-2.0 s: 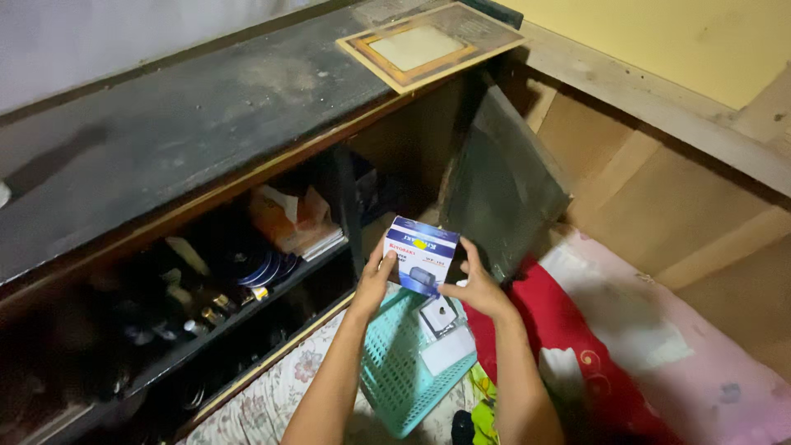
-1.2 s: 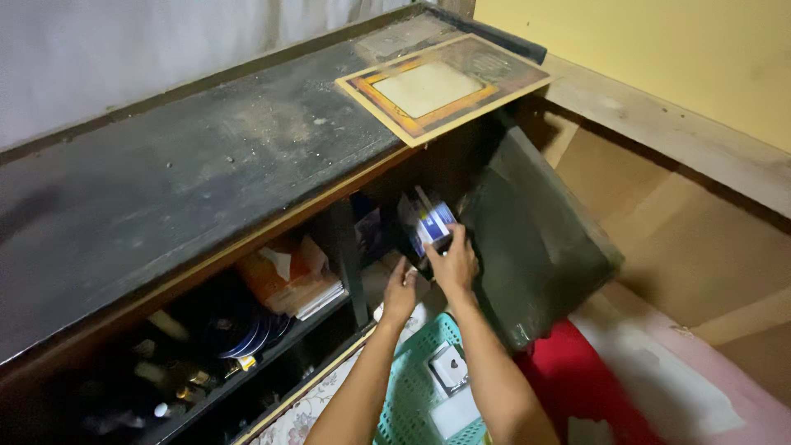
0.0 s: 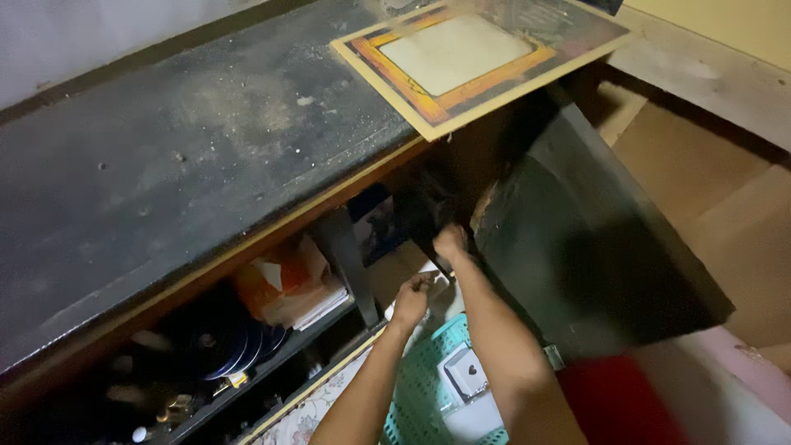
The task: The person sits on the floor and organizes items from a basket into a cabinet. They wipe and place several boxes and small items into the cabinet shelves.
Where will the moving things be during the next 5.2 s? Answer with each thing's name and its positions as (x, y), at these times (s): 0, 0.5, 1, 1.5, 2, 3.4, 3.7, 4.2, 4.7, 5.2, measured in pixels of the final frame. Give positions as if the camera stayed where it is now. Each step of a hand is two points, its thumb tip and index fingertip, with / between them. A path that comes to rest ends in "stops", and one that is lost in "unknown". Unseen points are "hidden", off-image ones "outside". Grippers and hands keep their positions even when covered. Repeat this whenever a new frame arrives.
iPhone box with dark phone picture: (465, 376) (465, 376) (465, 376) (446, 369) (448, 371) (433, 381) (431, 384) (440, 380) (406, 389) (388, 406)
small white box with black heart: (470, 372) (470, 372) (470, 372) (470, 372) (430, 397) (419, 407) (417, 412) (415, 444) stops
crumpled white tissue: hidden hidden hidden hidden hidden hidden hidden hidden (453, 322) (393, 391)
left hand: (427, 285)/(436, 275) (414, 304)/(419, 300) (397, 352)/(403, 350) (403, 396)/(411, 387) (412, 395)/(418, 384) (413, 401)/(412, 377) (407, 404)/(408, 379) (412, 392)/(403, 375) (386, 379)/(397, 363) (360, 390)/(377, 379)
right hand: (437, 238)/(443, 235) (438, 263)/(437, 257) (453, 340)/(455, 341) (452, 381)/(455, 369) (443, 387)/(466, 374) (433, 400)/(454, 368) (434, 394)/(446, 367) (452, 362)/(450, 349) (445, 332)/(436, 304) (404, 398)/(393, 386)

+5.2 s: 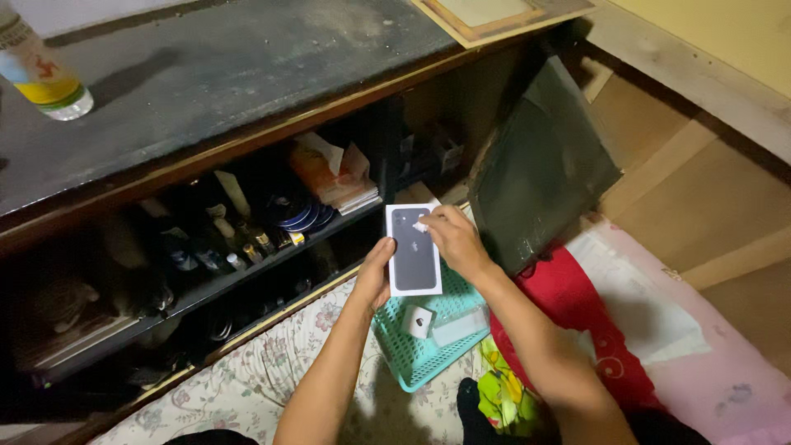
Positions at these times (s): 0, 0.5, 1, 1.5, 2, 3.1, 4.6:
iPhone box with dark phone picture: (413, 250) (404, 236) (415, 241) (416, 247) (410, 240) (426, 246) (446, 234)
crumpled white tissue: (421, 224) (421, 266) (406, 253) (420, 246) (401, 256) (445, 226) (412, 244)
left hand: (392, 242)/(403, 239) (382, 231)/(396, 225) (392, 234)/(407, 229) (400, 240)/(407, 228) (372, 233)/(400, 227) (430, 268)/(424, 233) (424, 263)/(412, 246)
right hand: (428, 229)/(422, 219) (428, 272)/(419, 261) (416, 262)/(405, 249) (430, 249)/(422, 238) (404, 259)/(402, 252) (445, 239)/(439, 219) (422, 248)/(420, 241)

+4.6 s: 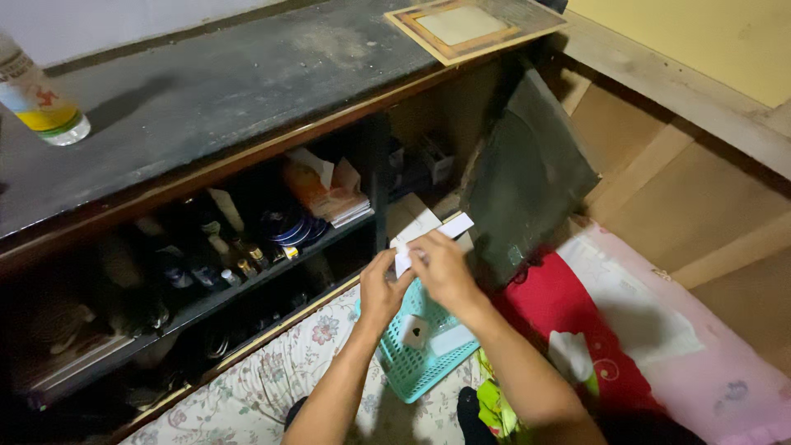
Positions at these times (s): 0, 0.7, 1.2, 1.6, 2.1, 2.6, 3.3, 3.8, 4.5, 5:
iPhone box with dark phone picture: (435, 240) (417, 228) (399, 224) (397, 231) (423, 222) (456, 180) (435, 164) (420, 156) stops
crumpled white tissue: (402, 251) (457, 211) (433, 258) (436, 257) (472, 258) (465, 244) (437, 218) (420, 208) (440, 228) (415, 253)
left hand: (415, 269)/(403, 253) (392, 249)/(400, 244) (394, 246)/(398, 247) (403, 249)/(405, 241) (431, 244)/(422, 240) (440, 216)/(443, 224) (423, 222)/(428, 224) (416, 230)/(420, 230) (410, 247)/(413, 245) (399, 256)/(404, 257)
right hand: (411, 254)/(410, 248) (461, 214)/(459, 202) (439, 258)/(436, 252) (429, 253)/(432, 249) (470, 236)/(463, 251) (461, 227)/(462, 235) (438, 196)/(436, 206) (420, 196)/(424, 188) (440, 214)/(441, 210) (413, 244)/(412, 231)

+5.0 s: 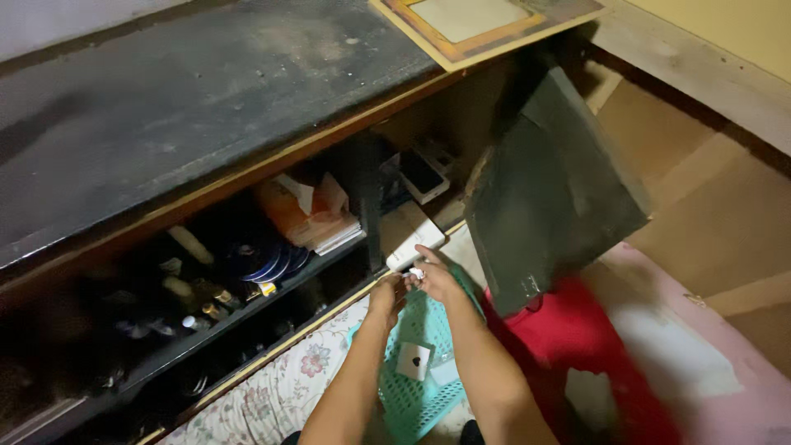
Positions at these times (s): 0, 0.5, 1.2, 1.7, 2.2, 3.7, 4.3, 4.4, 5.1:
wide white cardboard box: (410, 236) (417, 243) (448, 154) (446, 126) (434, 157) (435, 169) stops
small white box with black heart: (414, 361) (414, 361) (414, 361) (414, 361) (414, 361) (414, 361) (413, 363) (413, 354) (418, 288)
crumpled white tissue: (417, 272) (429, 280) (442, 205) (441, 178) (435, 197) hidden (409, 345) (409, 336) (452, 259)
left hand: (398, 277)/(404, 278) (393, 280)/(398, 280) (422, 261)/(428, 258) (422, 264)/(428, 261) (420, 268)/(427, 263) (400, 312)/(402, 310) (416, 350)/(406, 348) (413, 345)/(409, 336) (411, 291)/(400, 268)
right hand: (415, 263)/(415, 246) (426, 260)/(424, 250) (447, 188)/(449, 175) (445, 163)/(448, 149) (434, 178)/(435, 168) (432, 309)/(423, 305) (411, 354)/(413, 345) (410, 346)/(410, 332) (456, 264)/(448, 246)

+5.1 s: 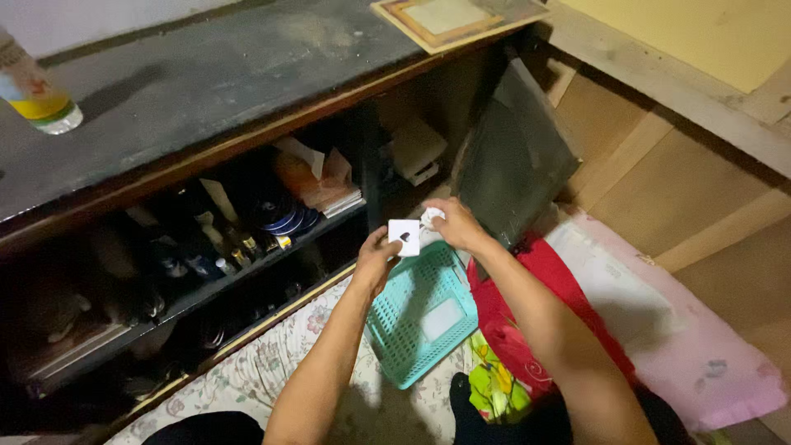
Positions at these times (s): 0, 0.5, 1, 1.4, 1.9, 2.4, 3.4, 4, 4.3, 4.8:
small white box with black heart: (404, 237) (401, 229) (412, 233) (391, 233) (393, 238) (411, 242) (398, 233) (391, 233) (391, 230) (387, 226)
crumpled white tissue: (431, 216) (415, 230) (423, 210) (412, 253) (416, 244) (430, 227) (427, 237) (418, 242) (430, 212) (428, 241)
left hand: (399, 243)/(389, 228) (400, 236)/(390, 225) (399, 233)/(398, 222) (376, 228)/(379, 219) (387, 232)/(389, 221) (419, 251)/(407, 231) (381, 228)/(393, 225) (382, 236)/(380, 221) (388, 232)/(389, 234) (386, 231)/(385, 233)
right hand: (435, 220)/(428, 206) (412, 239)/(413, 224) (427, 217)/(425, 203) (408, 259)/(401, 253) (415, 252)/(409, 240) (428, 230)/(424, 223) (433, 236)/(424, 231) (423, 244)/(417, 235) (437, 215)/(435, 209) (434, 240)/(423, 237)

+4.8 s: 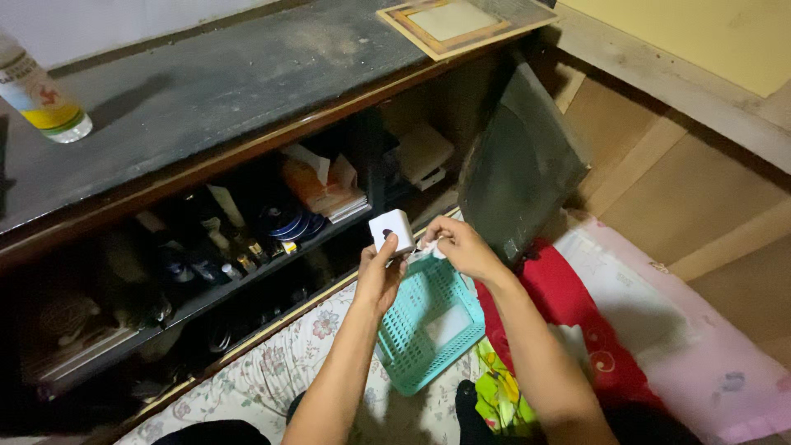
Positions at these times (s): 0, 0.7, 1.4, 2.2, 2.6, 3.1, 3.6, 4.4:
small white box with black heart: (392, 232) (420, 168) hidden hidden hidden hidden hidden hidden
crumpled white tissue: (434, 247) (437, 191) hidden hidden (407, 181) hidden hidden hidden
left hand: (392, 237)/(391, 239) (416, 188)/(411, 196) (395, 169)/(397, 187) (395, 171)/(400, 188) (394, 182)/(394, 190) (430, 267)/(429, 267) (421, 325)/(418, 321) (417, 326)/(416, 323)
right hand: (440, 245)/(429, 243) (434, 172)/(430, 184) (379, 164)/(379, 160) (381, 167)/(380, 160) (408, 173)/(411, 167) (443, 263)/(441, 266) (450, 315)/(447, 300) (451, 315)/(439, 304)

